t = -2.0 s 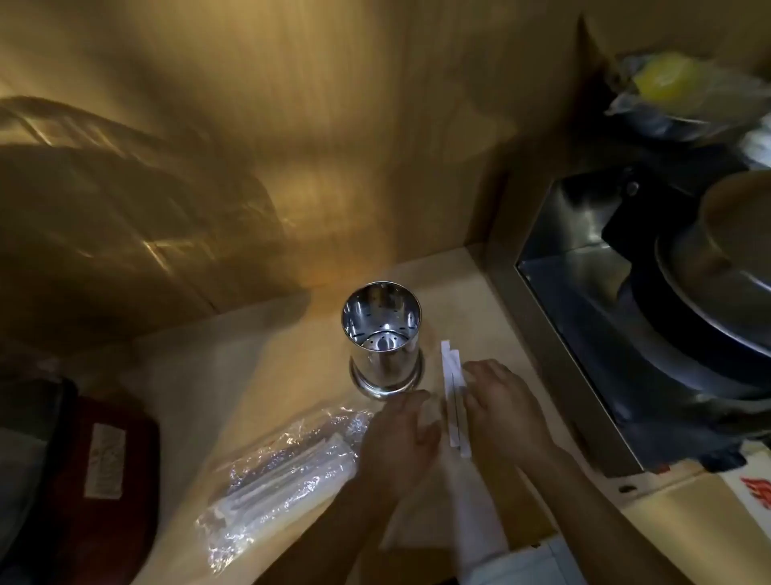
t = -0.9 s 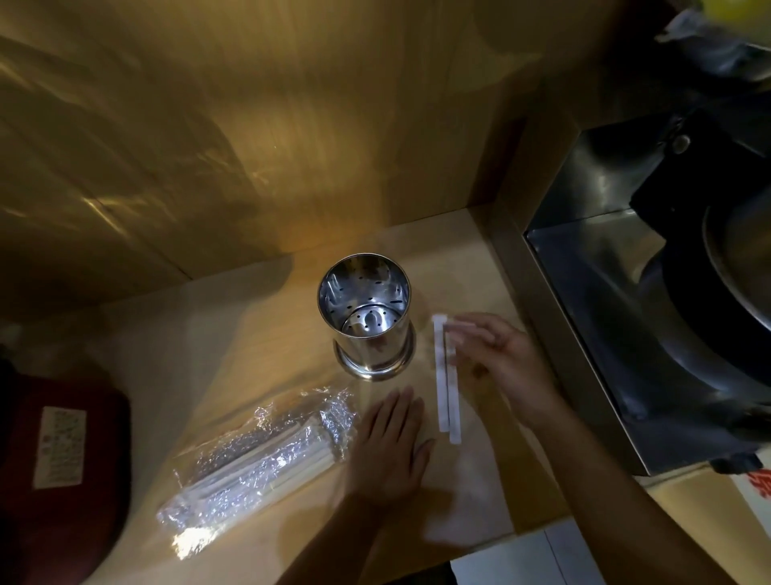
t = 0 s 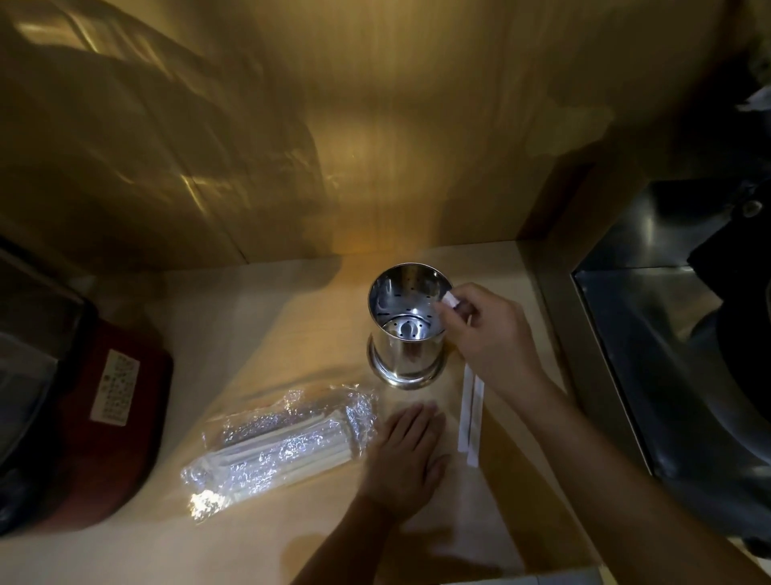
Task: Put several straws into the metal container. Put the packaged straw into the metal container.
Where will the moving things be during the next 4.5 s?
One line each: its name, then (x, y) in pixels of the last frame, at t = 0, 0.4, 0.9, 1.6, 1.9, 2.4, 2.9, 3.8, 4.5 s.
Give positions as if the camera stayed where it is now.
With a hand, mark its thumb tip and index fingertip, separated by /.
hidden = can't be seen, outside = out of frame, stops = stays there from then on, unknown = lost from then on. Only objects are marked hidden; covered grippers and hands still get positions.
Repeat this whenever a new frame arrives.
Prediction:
single paper-wrapped straw: (451, 300) (395, 306) stops
pair of paper-wrapped straws: (471, 410) (471, 410) (488, 416) (526, 221) (422, 290) hidden hidden hidden hidden
bundle of paper-wrapped straws: (272, 457) (272, 457) (272, 457) (272, 457) (272, 457) (272, 457) (281, 458) (297, 458) (300, 462)
clear plastic packaging bag: (281, 446) (281, 446) (281, 446) (281, 446) (281, 446) (281, 446) (272, 446) (294, 421) (296, 418)
left hand: (444, 458)/(440, 424) (443, 456)/(439, 421) (445, 458)/(439, 424) (444, 460)/(438, 426) (445, 463)/(438, 430) (425, 441)/(425, 419) (298, 436)/(296, 409) (289, 506)/(278, 466) (266, 476)/(274, 440)
right hand: (436, 301)/(443, 312) (480, 341)/(485, 347) (469, 399)/(479, 397) (493, 227)/(495, 227) (422, 302)/(423, 307) (375, 306)/(373, 314) (299, 422)/(301, 403) (320, 493)/(331, 465) (321, 470)/(316, 430)

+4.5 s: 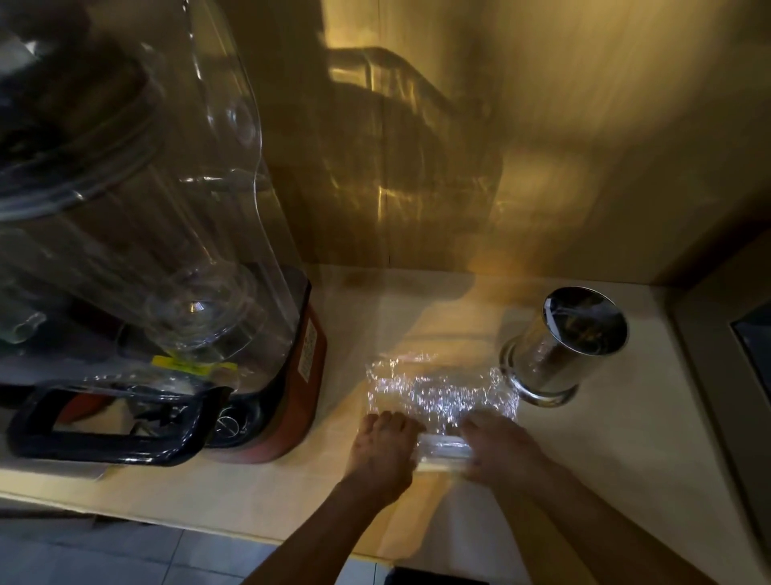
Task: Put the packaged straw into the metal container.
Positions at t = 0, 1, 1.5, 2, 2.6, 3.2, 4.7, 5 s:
bundle of paper-wrapped straws: (441, 449) (437, 462) (436, 419) (440, 469) (440, 463) (446, 458) (575, 431) (610, 424)
clear plastic packaging bag: (441, 408) (437, 403) (442, 362) (439, 391) (428, 378) (424, 371) (474, 360) (488, 363)
left hand: (413, 454)/(420, 423) (408, 470)/(417, 420) (394, 420)/(403, 405) (414, 482)/(415, 439) (410, 484)/(414, 437) (460, 303)/(469, 294) (442, 309)/(426, 299) (409, 299)/(413, 303)
right hand: (461, 460)/(454, 424) (456, 480)/(451, 422) (472, 457)/(459, 411) (487, 437)/(486, 431) (484, 422)/(482, 421) (480, 379)/(474, 380) (630, 373)/(634, 375) (647, 358)/(649, 359)

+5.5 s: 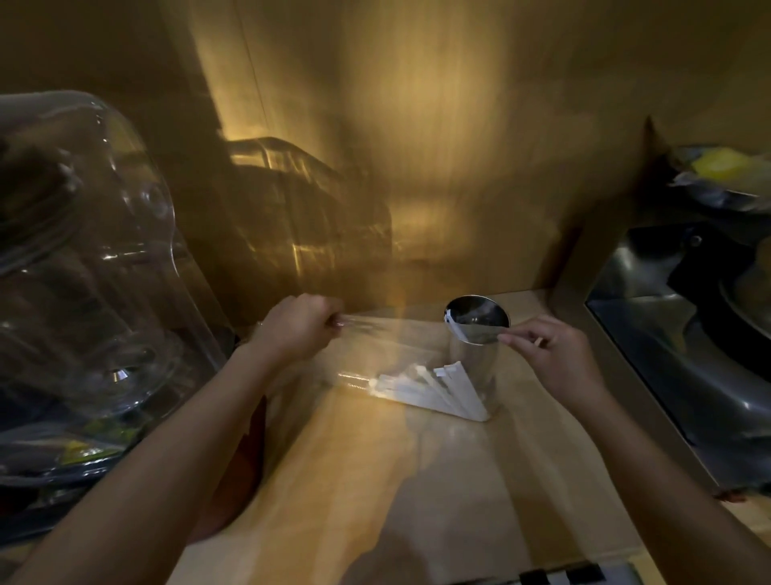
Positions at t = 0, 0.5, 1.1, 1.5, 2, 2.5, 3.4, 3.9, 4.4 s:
bundle of paper-wrapped straws: (434, 392) (435, 408) (416, 422) (418, 411) (442, 336) (567, 324) (708, 311) (587, 281) (504, 290)
clear plastic packaging bag: (392, 364) (390, 370) (379, 379) (384, 365) (449, 269) (524, 241) (638, 202) (545, 203) (506, 205)
left hand: (340, 325)/(334, 324) (358, 330)/(352, 332) (407, 353)/(403, 320) (435, 326)/(429, 333) (469, 203)/(456, 212) (547, 154)/(534, 164) (607, 134)/(604, 141) (493, 150)/(494, 156) (446, 173)/(447, 177)
right hand: (501, 339)/(500, 336) (497, 341)/(497, 341) (504, 350)/(503, 350) (508, 357)/(510, 344) (518, 381)/(519, 370) (672, 356)/(666, 357) outside (749, 248)/(742, 247) (677, 247)/(683, 221)

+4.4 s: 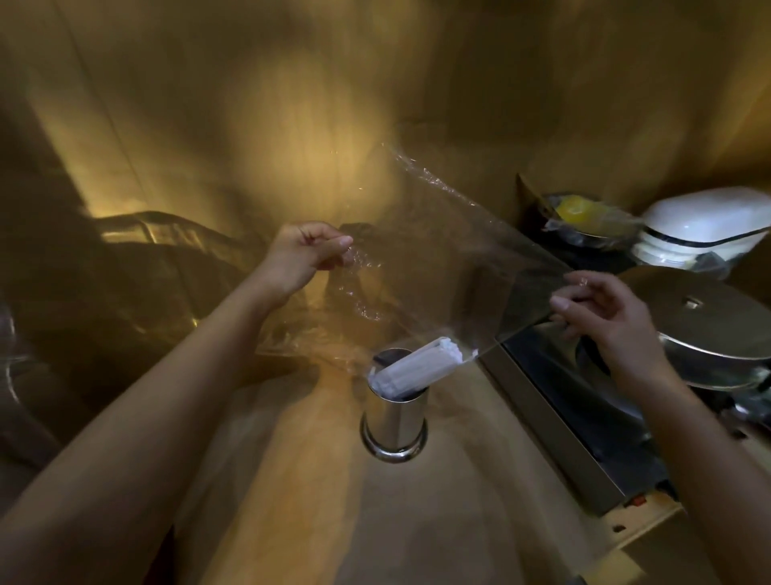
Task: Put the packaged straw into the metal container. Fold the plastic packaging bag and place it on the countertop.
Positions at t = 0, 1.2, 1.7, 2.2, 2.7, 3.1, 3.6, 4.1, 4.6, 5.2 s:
bundle of paper-wrapped straws: (417, 368) (385, 355) (377, 362) (389, 370) stops
clear plastic packaging bag: (410, 271) (311, 286) (316, 298) (375, 263) (365, 224) (357, 238) (347, 238) (327, 263) (311, 272) (332, 377)
left hand: (349, 242)/(351, 247) (243, 310)/(245, 313) (262, 345)/(262, 338) (309, 308)/(304, 309) (264, 266)/(266, 263) (262, 273)/(264, 275) (261, 282)/(266, 294) (246, 335)/(243, 338) (197, 356)/(216, 347) (187, 336)/(242, 343)
right hand: (556, 304)/(557, 276) (393, 249)/(387, 253) (391, 280)/(392, 282) (452, 259)/(452, 260) (453, 238)/(454, 240) (447, 244)/(445, 243) (440, 249)/(444, 252) (411, 295)/(411, 295) (403, 309)/(393, 300) (422, 312)/(412, 315)

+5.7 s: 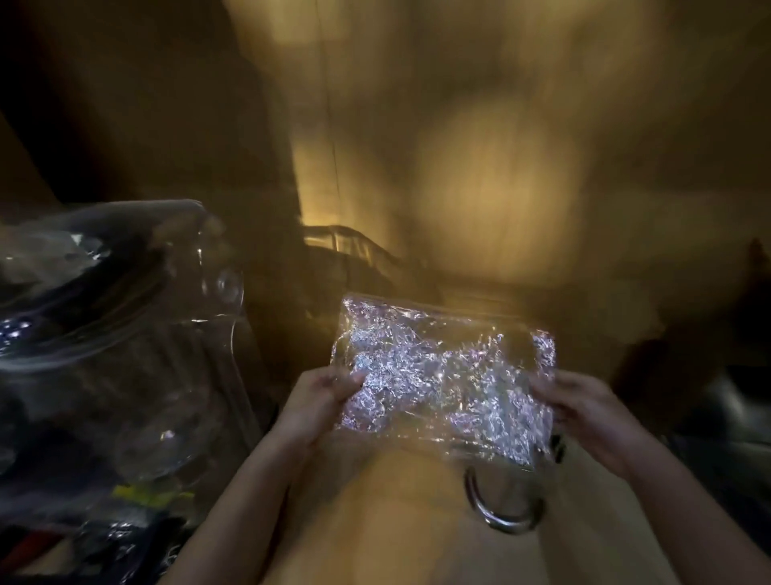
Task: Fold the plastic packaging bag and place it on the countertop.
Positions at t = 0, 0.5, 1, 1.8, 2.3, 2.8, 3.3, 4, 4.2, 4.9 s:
clear plastic packaging bag: (446, 380) (448, 363) (417, 396) (449, 385) (468, 399) (471, 410) (476, 410) (494, 484) (504, 504) (453, 423)
left hand: (366, 372)/(357, 394) (372, 382)/(363, 379) (367, 373)/(370, 375) (329, 320)/(369, 333) (416, 397)/(418, 400) (417, 397)/(417, 406) (391, 403)/(406, 405) (371, 426)/(390, 426) (457, 454)/(438, 399) (430, 414)/(429, 406)
right hand: (527, 385)/(517, 386) (536, 384)/(546, 375) (519, 361)/(521, 319) (509, 364)/(512, 359) (530, 393)/(527, 381) (538, 411)/(532, 406) (541, 418)/(534, 405) (531, 435)/(534, 412) (514, 436)/(484, 398) (478, 437)/(490, 370)

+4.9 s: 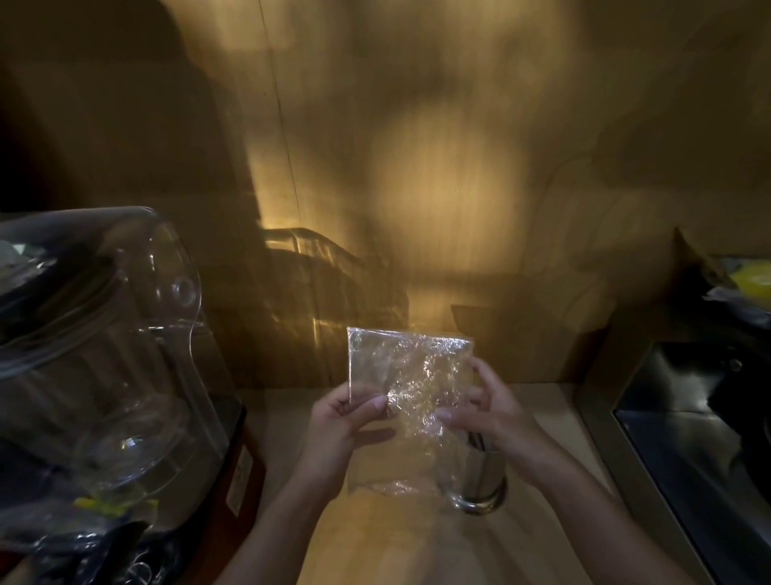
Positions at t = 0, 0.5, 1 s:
clear plastic packaging bag: (410, 410) (399, 434) (379, 496)
left hand: (388, 403)/(388, 396) (379, 447)/(352, 415) (364, 524)/(348, 492)
right hand: (431, 420)/(444, 358) (432, 440)/(430, 403) (402, 513)/(399, 485)

